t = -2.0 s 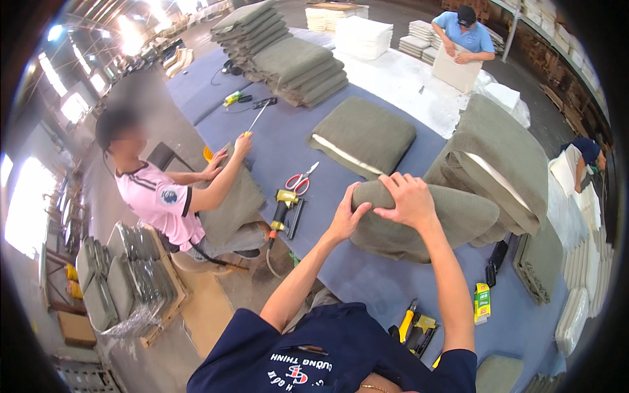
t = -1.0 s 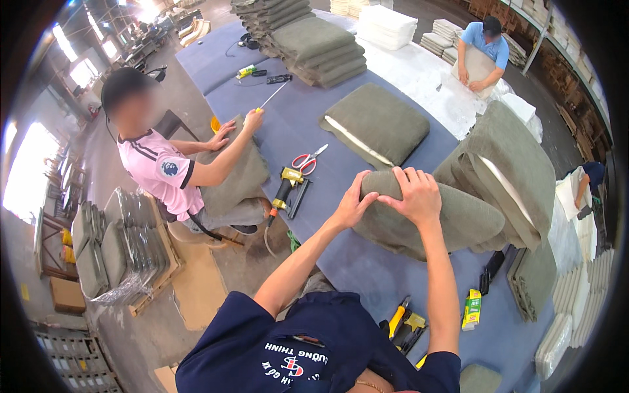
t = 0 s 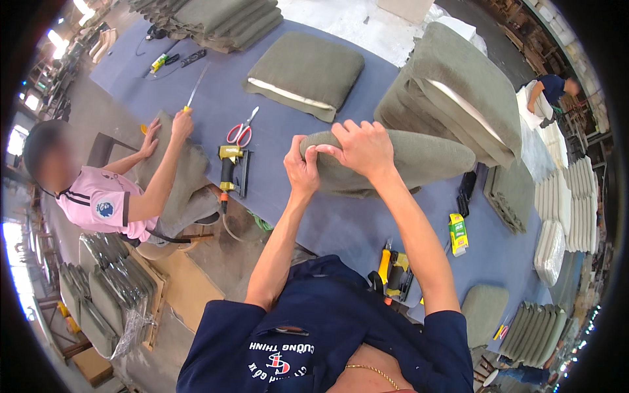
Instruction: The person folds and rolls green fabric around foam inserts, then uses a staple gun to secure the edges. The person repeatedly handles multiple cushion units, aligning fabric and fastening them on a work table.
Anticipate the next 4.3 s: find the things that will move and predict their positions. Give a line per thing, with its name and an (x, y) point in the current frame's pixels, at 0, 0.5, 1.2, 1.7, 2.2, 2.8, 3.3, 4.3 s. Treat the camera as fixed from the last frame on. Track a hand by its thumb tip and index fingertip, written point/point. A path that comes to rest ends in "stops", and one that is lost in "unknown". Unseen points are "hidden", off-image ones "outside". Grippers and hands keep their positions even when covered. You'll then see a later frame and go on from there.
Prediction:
green fabric-covered cushion: (388, 162) (371, 163) (391, 184) (368, 167) (367, 155) (360, 158) (343, 213) (341, 242)
left hand: (314, 144)/(310, 142) (360, 168)/(335, 129) (364, 202)/(362, 167) (350, 175)/(360, 139) (375, 161)/(362, 132) (376, 142)/(372, 125) (345, 254)/(360, 233) (362, 249)/(360, 224)
right hand: (318, 149)/(344, 136) (388, 140)/(389, 124) (475, 183)/(465, 181) (451, 172)/(456, 156) (455, 142)/(445, 148) (390, 122)/(391, 117) (371, 251)/(373, 240) (425, 244)/(423, 243)

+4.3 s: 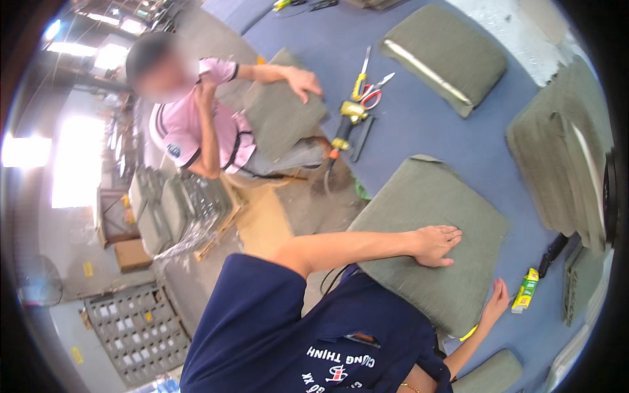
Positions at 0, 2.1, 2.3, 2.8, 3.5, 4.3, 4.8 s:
green fabric-covered cushion: (430, 244) (417, 251) (429, 246) (439, 246) (425, 242) (462, 213) (454, 187)
yellow and black pneumatic staple gun: hidden (491, 238) (514, 256) (503, 263) (447, 200) (505, 277) (505, 277)
left hand: (448, 263)/(457, 236) (429, 169)/(429, 165) (406, 183)/(408, 168) (368, 230)/(368, 200) (367, 268)/(369, 254) (431, 207)/(429, 200) (423, 190)/(423, 184)
right hand: (499, 284)/(497, 281) (486, 216)/(479, 229) (514, 235)/(504, 247) (505, 244)/(497, 259) (436, 188)/(437, 202) (500, 267)/(509, 266) (492, 219)/(475, 199)

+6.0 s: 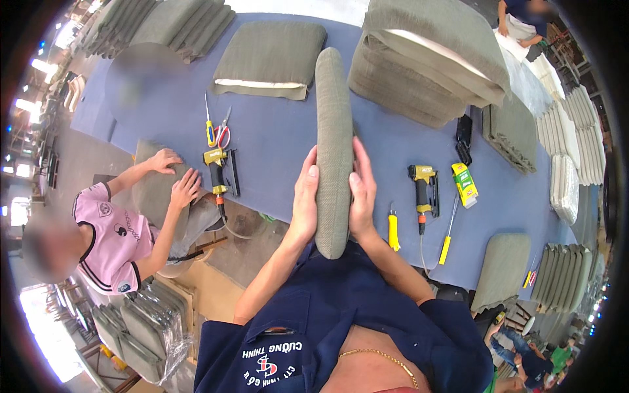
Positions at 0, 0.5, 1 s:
left hand: (313, 165)/(319, 147) (349, 202)/(321, 165) (360, 208)/(341, 138)
right hand: (355, 174)/(356, 141) (369, 166)/(368, 141) (389, 133)/(401, 102)

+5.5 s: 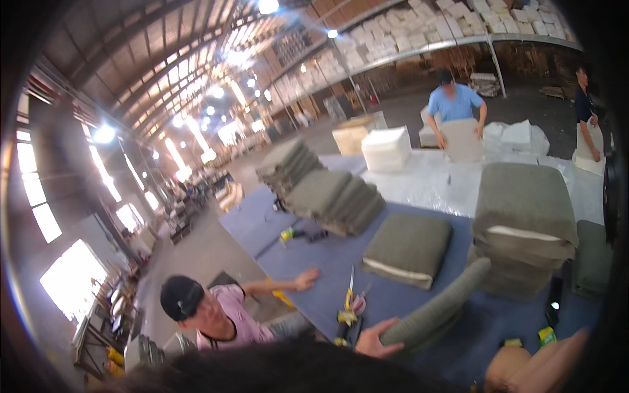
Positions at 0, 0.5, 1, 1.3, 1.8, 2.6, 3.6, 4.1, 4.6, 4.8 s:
green fabric-covered cushion: (435, 308) (437, 309) (435, 307) (430, 303) (432, 296) (437, 304) (448, 333) (473, 308) (459, 306) (458, 321)
left hand: (404, 345)/(400, 319) (408, 341)/(404, 316) (404, 345)/(400, 318) (401, 335)/(398, 306) (397, 331)/(401, 305) (407, 332)/(407, 305) (392, 381)/(394, 358) (457, 357)/(449, 329) (452, 366)/(453, 339) (450, 363)/(454, 338)

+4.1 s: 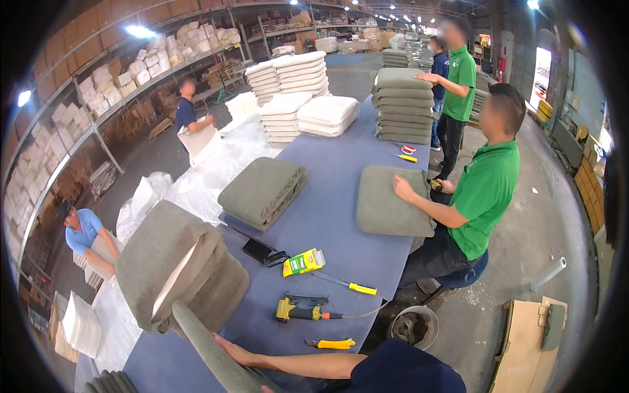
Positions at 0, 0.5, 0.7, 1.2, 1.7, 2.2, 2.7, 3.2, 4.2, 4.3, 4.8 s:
green fabric-covered cushion: (221, 359) (212, 376) (224, 384) (225, 385) outside outside outside outside (263, 383) (263, 384) (267, 387)
left hand: (266, 385)/(233, 390) (275, 391)/(243, 391) outside/(240, 391) outside (197, 390)/(200, 383) (181, 377)/(182, 375) outside outside outside outside outside
right hand: (217, 338)/(213, 333) (207, 382)/(201, 369) outside outside outside outside outside/(264, 368) (286, 365)/(280, 346) (315, 378)/(296, 375) (316, 377)/(297, 374) (308, 373)/(290, 371)

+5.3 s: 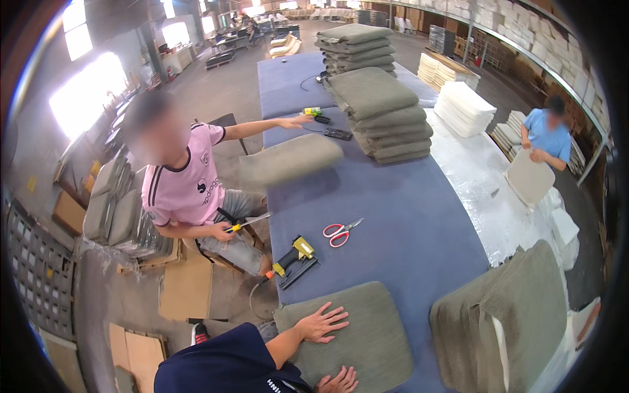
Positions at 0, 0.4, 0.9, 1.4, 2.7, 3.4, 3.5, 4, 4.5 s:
green fabric-covered cushion: (349, 339) (348, 333) (342, 332) (344, 332) (349, 349) (341, 348) (340, 352) (329, 357) (316, 356)
left hand: (332, 338)/(348, 322) (335, 339)/(351, 324) (335, 338)/(352, 324) (338, 336)/(354, 323) (310, 333)/(298, 314) (312, 325)/(304, 310) (317, 323)/(310, 309) (308, 317)/(307, 297) (298, 316)/(300, 306)
right hand: (326, 375)/(344, 367) (329, 376)/(346, 368) (332, 374)/(350, 366) (329, 375)/(348, 367) outside outside outside outside outside

